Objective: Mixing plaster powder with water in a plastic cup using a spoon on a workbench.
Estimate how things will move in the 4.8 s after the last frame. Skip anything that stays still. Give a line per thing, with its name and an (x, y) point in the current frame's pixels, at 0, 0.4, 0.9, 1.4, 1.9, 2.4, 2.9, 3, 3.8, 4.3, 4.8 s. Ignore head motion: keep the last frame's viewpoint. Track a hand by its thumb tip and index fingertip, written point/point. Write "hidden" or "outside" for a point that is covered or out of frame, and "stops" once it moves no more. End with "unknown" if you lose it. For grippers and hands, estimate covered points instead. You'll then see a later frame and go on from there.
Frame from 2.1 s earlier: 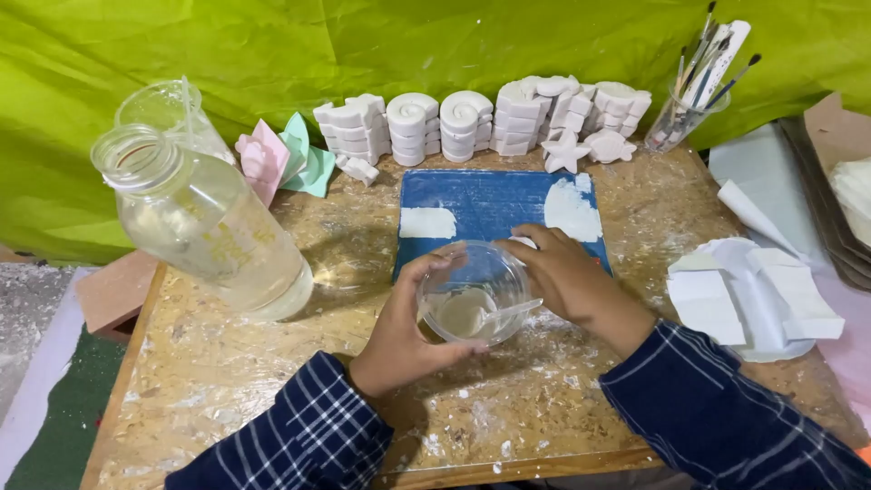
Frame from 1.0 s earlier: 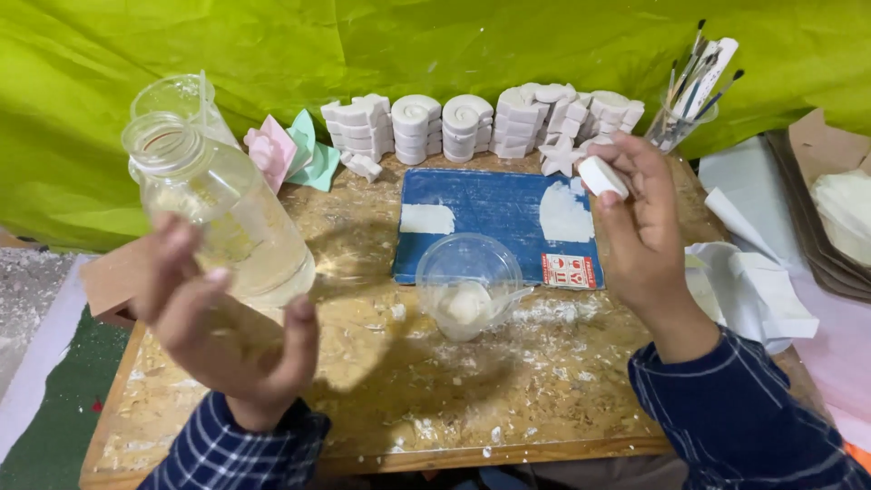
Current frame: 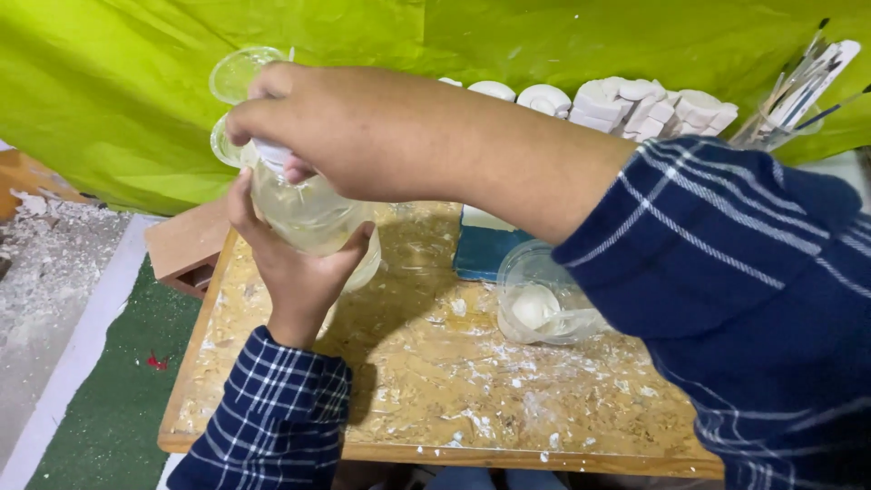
large clear plastic water bottle: (313, 218) (330, 223) (330, 224) (347, 228) (381, 210) (447, 235) (451, 242) (451, 243) (415, 244) (417, 245) (452, 243)
white bottle cap: (274, 154) (294, 155) (313, 169) (337, 160) (666, 129) (629, 223) (624, 225) (624, 225) (628, 225) (629, 224) (654, 208)
left hand: (367, 224)/(248, 176) (377, 231)/(266, 185) (384, 231)/(270, 190) (398, 239)/(292, 197) (412, 240)/(331, 195) (464, 267)/(413, 206) (451, 255)/(422, 207) (450, 254)/(422, 208) (434, 249)/(435, 231) (417, 251)/(450, 237) (457, 254)/(428, 214)
right hand: (303, 174)/(238, 143) (271, 189)/(318, 125) (333, 200)/(296, 146) (321, 209)/(338, 143) (627, 163)/(648, 88) (606, 238)/(618, 201) (602, 243)/(617, 203) (602, 244)/(617, 204) (604, 242)/(621, 204) (604, 243)/(622, 203) (631, 228)/(653, 184)

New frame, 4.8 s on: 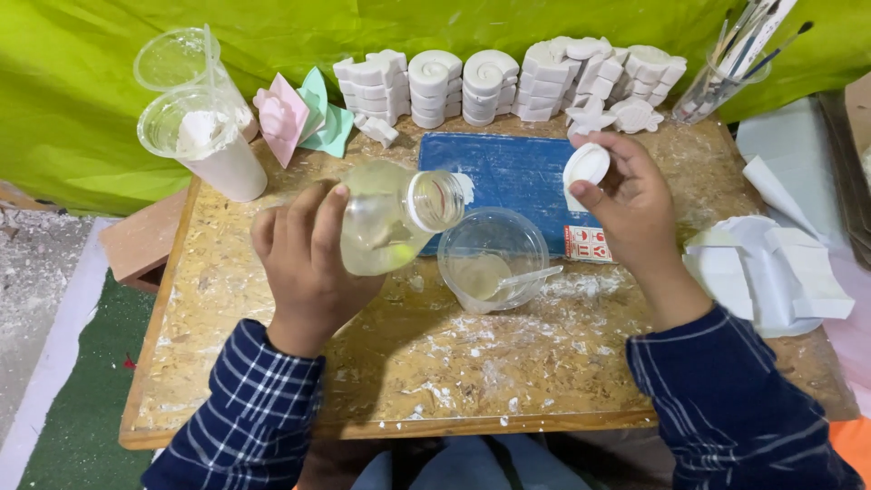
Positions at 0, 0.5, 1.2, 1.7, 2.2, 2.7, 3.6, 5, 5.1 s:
large clear plastic water bottle: (378, 216) (352, 204) (361, 211) (365, 220) (277, 229) (103, 280) (125, 234) stops
white bottle cap: (587, 166) (368, 143) (383, 168) (378, 170) (250, 162) (162, 158) outside hidden hidden
clear plastic cup of white powder: (203, 142) (203, 142) (203, 142) (203, 142) (203, 142) (203, 142) (203, 142) (240, 139) (248, 136)
clear plastic spoon: (210, 71) (210, 71) (210, 71) (210, 71) (210, 71) (210, 71) (210, 71) (260, 92) (274, 97)
left hand: (391, 227)/(345, 187) (383, 226)/(299, 163) (392, 232)/(312, 168) (395, 239)/(317, 172) (326, 241)/(203, 198) (101, 250)/outside (243, 277)/(166, 312) (284, 134)/(193, 136) (297, 134)/(201, 129)
right hand: (569, 189)/(590, 143) (411, 164)/(331, 123) (380, 220)/(315, 114) (366, 205)/(367, 155) (365, 143)/(362, 8) (601, 183)/(598, 134) (618, 222)/(611, 189) (575, 233)/(564, 213) (579, 230)/(567, 208)

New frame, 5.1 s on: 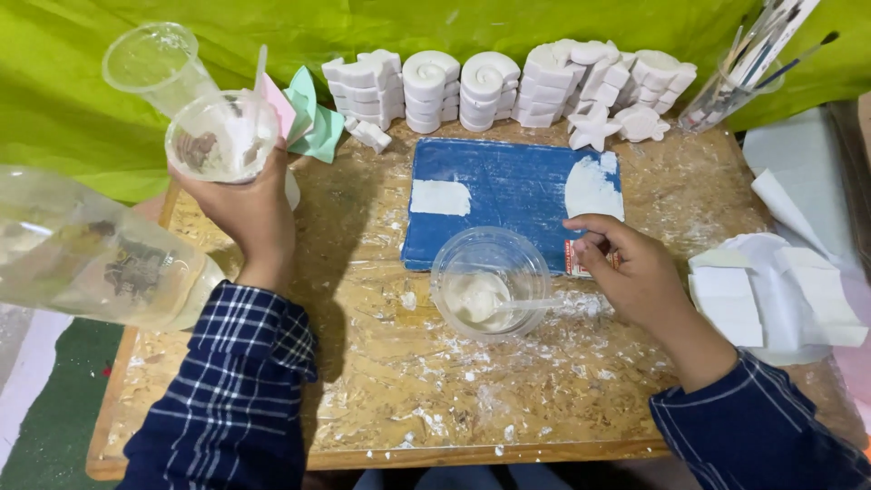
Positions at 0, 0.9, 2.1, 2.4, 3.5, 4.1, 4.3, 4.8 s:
clear plastic cup of white powder: (226, 142) (391, 186) (392, 187) (390, 187) (384, 183) (382, 186) (384, 191) (283, 147)
clear plastic spoon: (256, 98) (438, 160) (470, 159) (534, 173) (533, 273) (545, 188) (452, 176) (305, 108)
left hand: (281, 139)/(174, 133) (431, 211)/(360, 146) (428, 215)/(365, 159) (428, 215)/(363, 155) (422, 213)/(350, 148) (424, 215)/(346, 147) (429, 223)/(344, 152) (342, 156)/(228, 135)
right hand: (583, 247)/(570, 223) (454, 128)/(443, 149) (561, 109)/(527, 130) (642, 111)/(606, 136) (587, 268)/(562, 255) (679, 112)/(643, 145) (533, 122)/(514, 139) (525, 124)/(523, 39)

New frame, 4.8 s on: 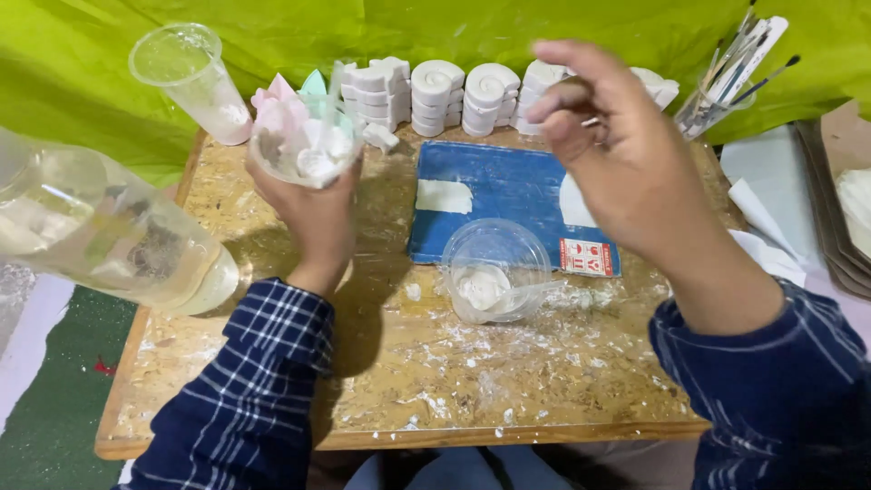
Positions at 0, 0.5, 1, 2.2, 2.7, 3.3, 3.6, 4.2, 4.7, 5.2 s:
clear plastic cup with plaster mixture: (493, 269) (493, 269) (493, 269) (484, 263) (493, 289) (494, 290) (494, 291) (498, 293) stops
clear plastic spoon: (524, 290) (524, 290) (524, 290) (514, 277) (517, 275) (509, 289) (504, 294) (494, 298) (507, 286) (504, 295)
clear plastic cup of white powder: (308, 144) (206, 137) (210, 136) (229, 147) stops
clear plastic spoon: (331, 109) (203, 81) (212, 79) (221, 72) stops
left hand: (361, 154)/(259, 131) (261, 127)/(153, 157) (261, 129)/(169, 172) (512, 302)/(476, 219) (511, 316)/(488, 248) (511, 321)/(486, 250) (512, 322)/(489, 253) (513, 331)/(496, 255) stops
right hand: (544, 119)/(538, 52) (597, 220)/(588, 207) (575, 237)/(564, 218) (537, 300)/(532, 262) (552, 307)/(532, 294) (541, 316)/(529, 314) (530, 325)/(522, 323) (518, 327)/(514, 323) (526, 321)/(522, 313) (529, 323)/(523, 303)

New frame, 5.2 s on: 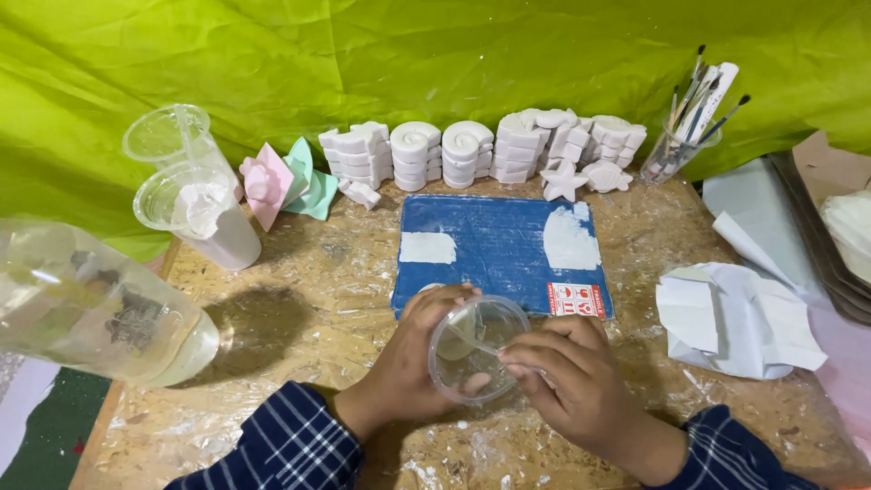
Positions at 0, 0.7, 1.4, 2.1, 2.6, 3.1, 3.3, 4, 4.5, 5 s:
clear plastic spoon: (480, 346) (479, 348) (483, 343) (487, 355) (475, 350) (483, 342) (482, 342) (476, 329) (468, 355) (484, 346)
left hand: (492, 387)/(469, 302) (492, 383)/(466, 302) (491, 386)/(468, 304) (492, 389)/(471, 305) (494, 390)/(470, 305) (493, 388)/(468, 305) (492, 388)/(468, 304) (492, 387)/(470, 306) (497, 406)/(470, 307) (496, 399)/(470, 307)
right hand: (511, 374)/(503, 352) (512, 375)/(505, 369) (511, 371)/(497, 370) (528, 382)/(522, 369) (520, 369)/(499, 371) (510, 371)/(489, 367) (517, 371)/(498, 368) (505, 356)/(495, 340) (488, 399)/(480, 386) (498, 386)/(489, 378)

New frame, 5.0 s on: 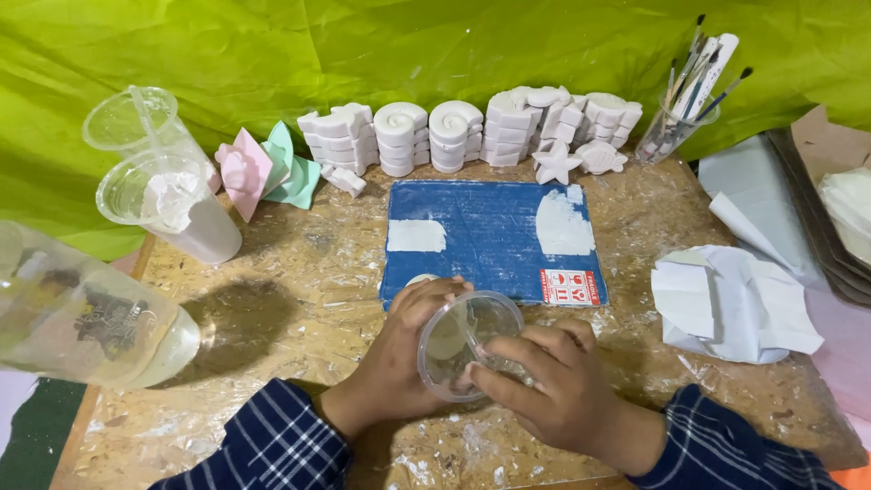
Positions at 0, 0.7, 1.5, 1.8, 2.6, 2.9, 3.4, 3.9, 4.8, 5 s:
clear plastic spoon: (472, 339) (465, 339) (466, 352) (474, 339) (468, 351) (467, 340) (463, 345) (465, 352) (463, 354) (466, 342)
right hand: (487, 380)/(478, 372) (493, 371)/(481, 367) (497, 378)/(494, 379) (494, 373)/(484, 371) (503, 380)/(494, 368) (500, 368)/(483, 369) (504, 373)/(479, 369) (499, 375)/(488, 374) (499, 377)/(488, 382) (491, 371)/(484, 373)

